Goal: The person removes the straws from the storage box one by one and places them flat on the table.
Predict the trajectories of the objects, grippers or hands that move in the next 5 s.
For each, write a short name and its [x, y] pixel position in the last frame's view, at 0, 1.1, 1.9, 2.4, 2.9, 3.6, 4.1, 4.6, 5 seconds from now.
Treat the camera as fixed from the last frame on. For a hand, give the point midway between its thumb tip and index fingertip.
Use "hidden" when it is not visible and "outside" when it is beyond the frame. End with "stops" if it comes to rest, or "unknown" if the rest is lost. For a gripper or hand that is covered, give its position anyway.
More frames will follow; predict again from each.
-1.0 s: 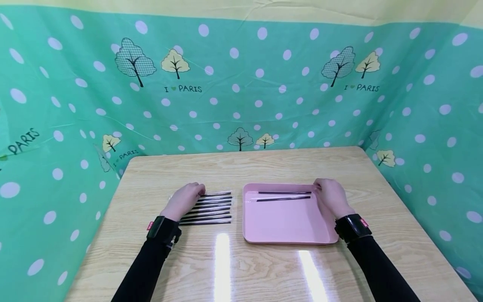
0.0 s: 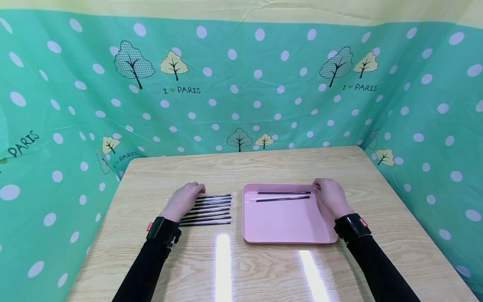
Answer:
black straw in clear wrapper: [283, 199] [283, 199] [283, 199] [283, 199] [283, 199] [284, 195] [284, 192] [274, 188] [259, 187]
left hand: [201, 196] [230, 189] [277, 189] [282, 194] [282, 197] [282, 194] [281, 191] [267, 189] [252, 188]

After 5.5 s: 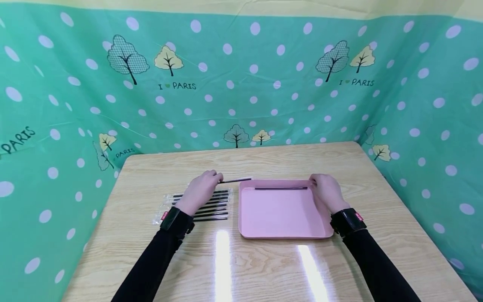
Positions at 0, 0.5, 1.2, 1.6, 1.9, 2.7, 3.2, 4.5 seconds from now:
black straw in clear wrapper: [224, 182] [204, 183] [201, 188] stops
left hand: [218, 182] [199, 186] [196, 189] [196, 189] [195, 189] [202, 186] [228, 183] [277, 188]

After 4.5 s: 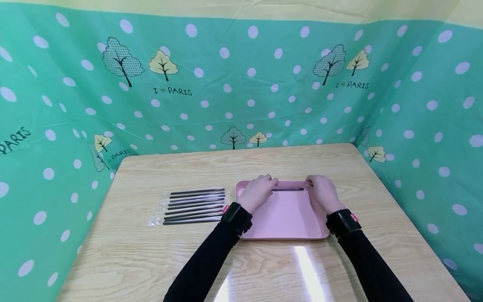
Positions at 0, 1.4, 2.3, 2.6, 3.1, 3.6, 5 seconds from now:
black straw in clear wrapper: [278, 190] [277, 194] [274, 188] [266, 186] [240, 183] [215, 183] [198, 189]
left hand: [276, 191] [271, 194] [265, 188] [255, 186] [227, 187] [201, 187] [186, 190]

